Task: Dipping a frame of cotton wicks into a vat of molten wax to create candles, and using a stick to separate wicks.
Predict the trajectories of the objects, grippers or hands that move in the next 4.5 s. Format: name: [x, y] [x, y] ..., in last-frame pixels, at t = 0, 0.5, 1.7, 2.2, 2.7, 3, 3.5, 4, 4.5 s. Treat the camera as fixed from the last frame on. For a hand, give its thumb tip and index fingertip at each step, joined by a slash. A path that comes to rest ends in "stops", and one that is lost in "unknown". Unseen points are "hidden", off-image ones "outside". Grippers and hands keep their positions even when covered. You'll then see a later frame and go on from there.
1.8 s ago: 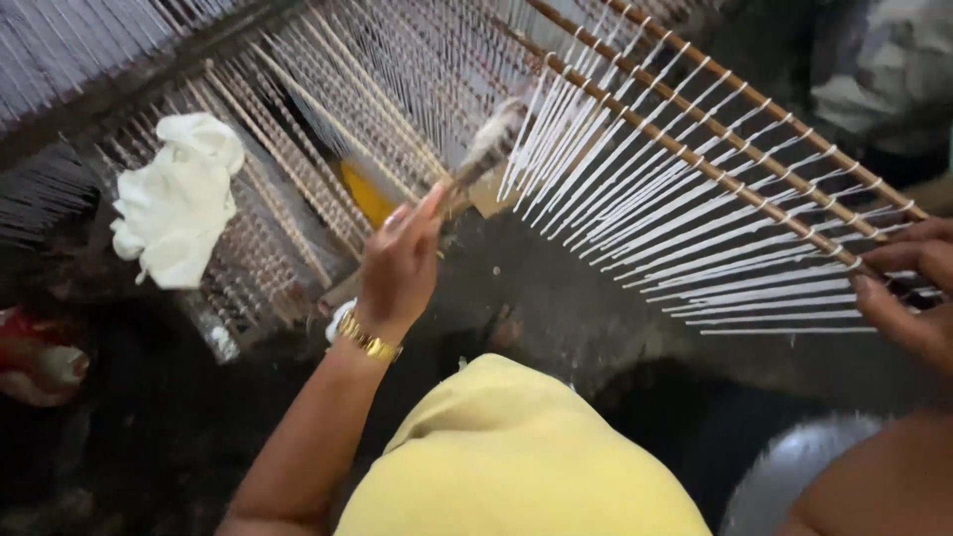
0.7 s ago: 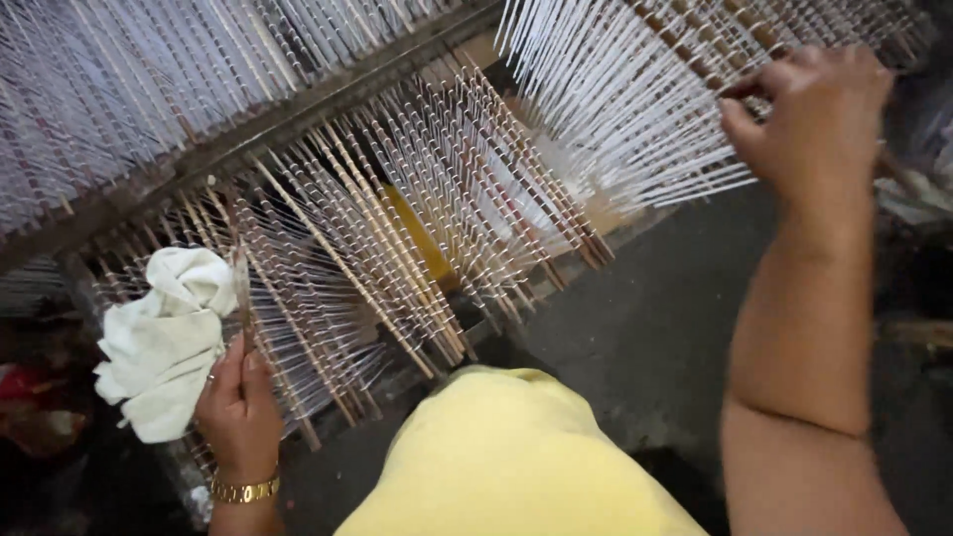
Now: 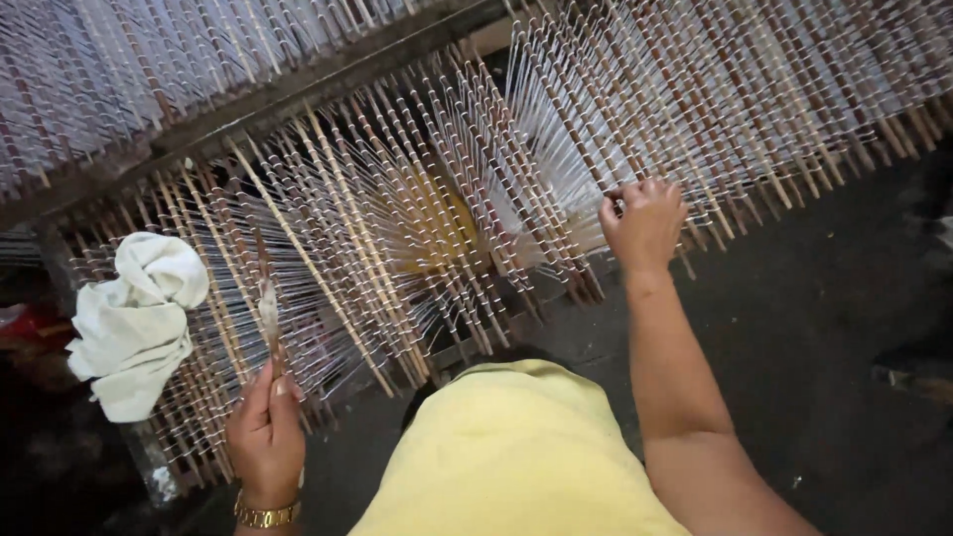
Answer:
wax-coated wooden stick: [276, 362] [300, 342] [307, 352] [330, 348] [320, 383] [307, 406] [294, 427] [284, 409] [133, 426]
bunch of wooden rods with wicks: [588, 127] [593, 142] [610, 133] [594, 161] [594, 161] [594, 161] [594, 161] [594, 161] hidden
bunch of wooden rods with wicks: [529, 186] [529, 186] [529, 186] [529, 186] [529, 186] [519, 191] [510, 161] [509, 175] [527, 147]
left hand: [279, 383]/[296, 375] [304, 367]/[315, 352] [315, 373]/[322, 360] [336, 372]/[336, 343] [327, 403]/[328, 370] [316, 428]/[321, 401] [301, 458]/[305, 431] [289, 444]/[285, 412] [150, 459]/[146, 425]
right hand: [606, 199]/[619, 195] [607, 208]/[621, 203] [612, 212]/[621, 203] [674, 290]/[672, 283] [627, 273]/[628, 273] [564, 251]/[554, 242] [541, 246]/[554, 236] [535, 245]/[546, 241] [556, 226]/[565, 221]

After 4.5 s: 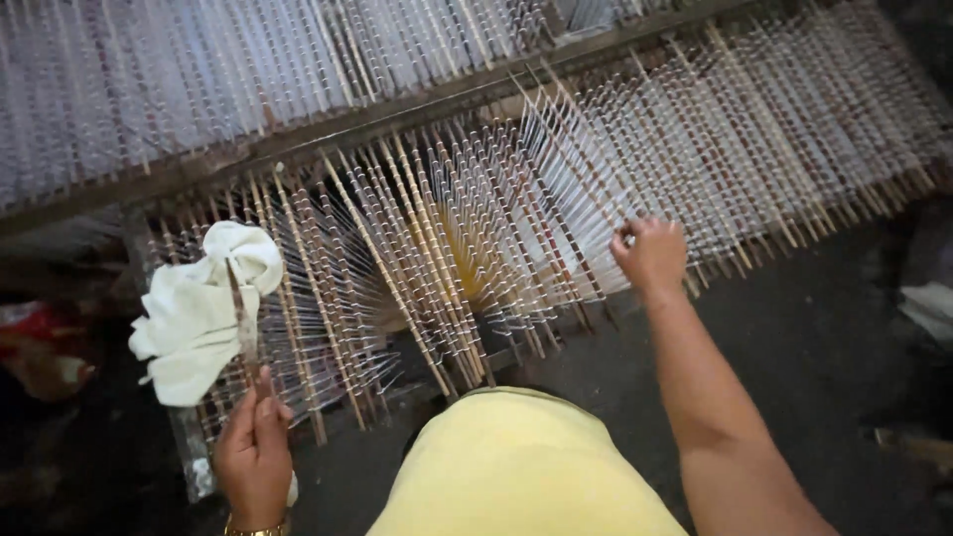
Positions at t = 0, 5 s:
wax-coated wooden stick: [253, 369] outside
left hand: [266, 402]/[261, 372] outside

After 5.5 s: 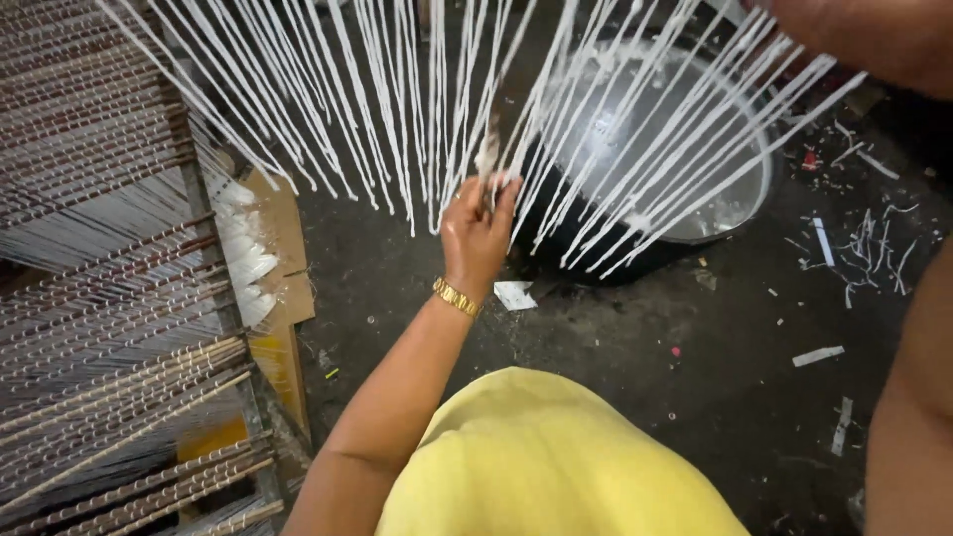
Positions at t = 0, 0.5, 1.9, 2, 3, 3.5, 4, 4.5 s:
wax-coated wooden stick: [485, 186] [475, 264] [547, 239] [545, 240] [552, 252] [526, 252] [582, 294] [447, 251]
bunch of wooden rods with wicks: hidden [533, 52] [488, 268] [489, 269] [506, 269] [505, 265] [502, 267] [523, 260]
left hand: [520, 192]/[515, 187] [515, 267]/[510, 246] [525, 264]/[535, 241] [523, 259]/[534, 242] [533, 261]/[541, 239] [508, 268]/[530, 232] [555, 303]/[580, 267] [465, 291]/[493, 259]

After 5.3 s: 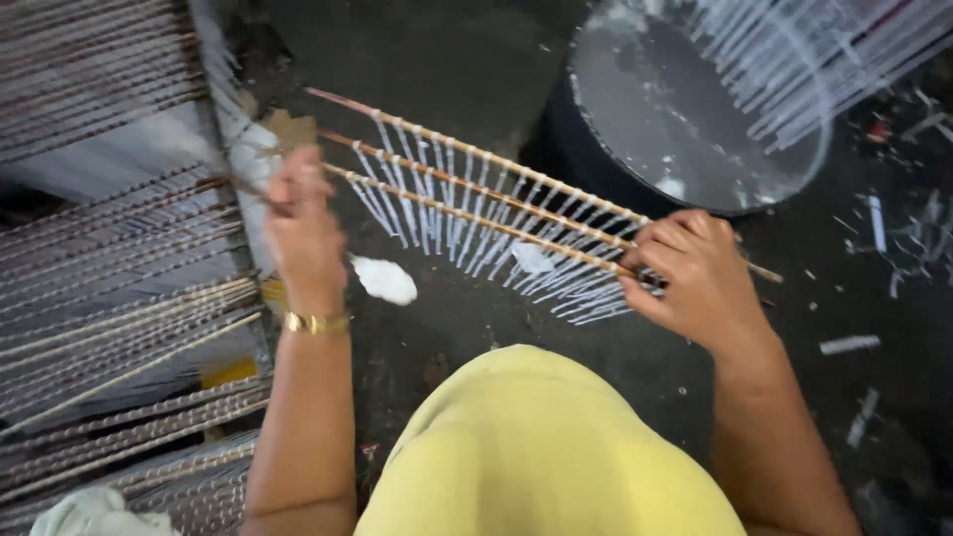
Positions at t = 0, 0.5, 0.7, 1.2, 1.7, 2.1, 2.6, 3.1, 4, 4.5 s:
wax-coated wooden stick: [276, 205] [296, 173] [293, 166] [298, 158] [319, 208] [402, 299] [406, 369] [503, 143] [590, 70] [623, 130]
bunch of wooden rods with wicks: [514, 208] [513, 217] [510, 218] [523, 211] [626, 173] [789, 82] [827, 24] outside [909, 36] outside
left hand: [306, 168]/[309, 150] [334, 148]/[346, 141] [329, 140]/[336, 135] [362, 150]/[336, 128] [352, 182]/[365, 180] [428, 296]/[421, 313] [418, 389]/[423, 381] [521, 108]/[538, 132] [604, 47]/[603, 48] [644, 105]/[643, 107]
right hand: [614, 281]/[639, 272] [647, 295]/[651, 290] [646, 306]/[645, 296] [667, 293]/[668, 290] [776, 248]/[782, 245] [889, 144]/[912, 132] [908, 67]/[919, 60] outside outside outside

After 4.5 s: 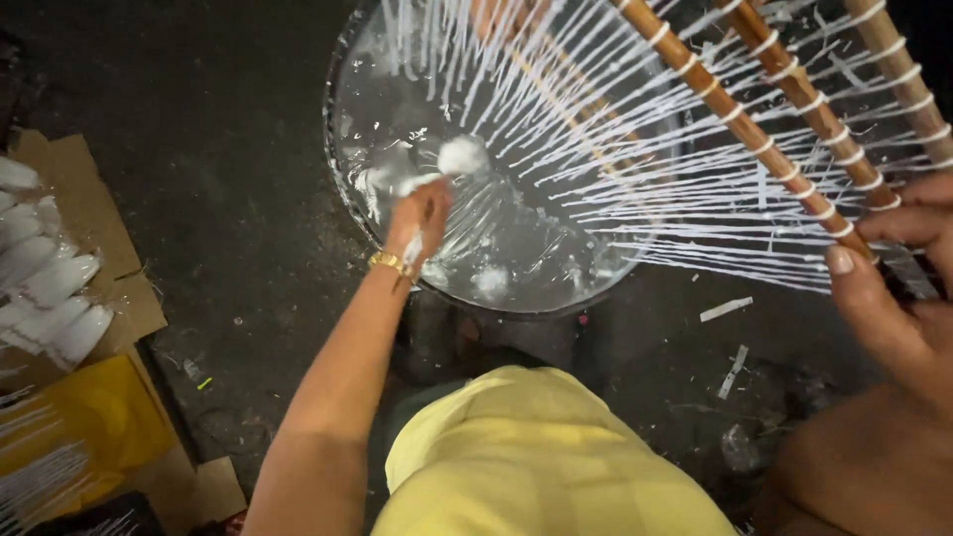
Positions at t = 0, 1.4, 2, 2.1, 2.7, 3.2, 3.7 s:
wax-coated wooden stick: [423, 220] [463, 278] [350, 305] [350, 315] [350, 332] [360, 332] [244, 342]
bunch of wooden rods with wicks: [722, 119] [675, 151] [568, 98] [549, 100] [541, 109] [519, 123] [499, 129]
left hand: [442, 188]/[448, 180] [486, 254]/[494, 247] [372, 272]/[385, 252] [374, 286]/[390, 267] [374, 289]/[396, 277] [388, 307]/[393, 295] [305, 306]/[318, 288]
right hand: [847, 258]/[868, 223] [796, 241]/[819, 211] [646, 187]/[656, 182] [613, 199]/[625, 192] [608, 211]/[618, 201] [597, 220]/[605, 212] [572, 223]/[580, 218]

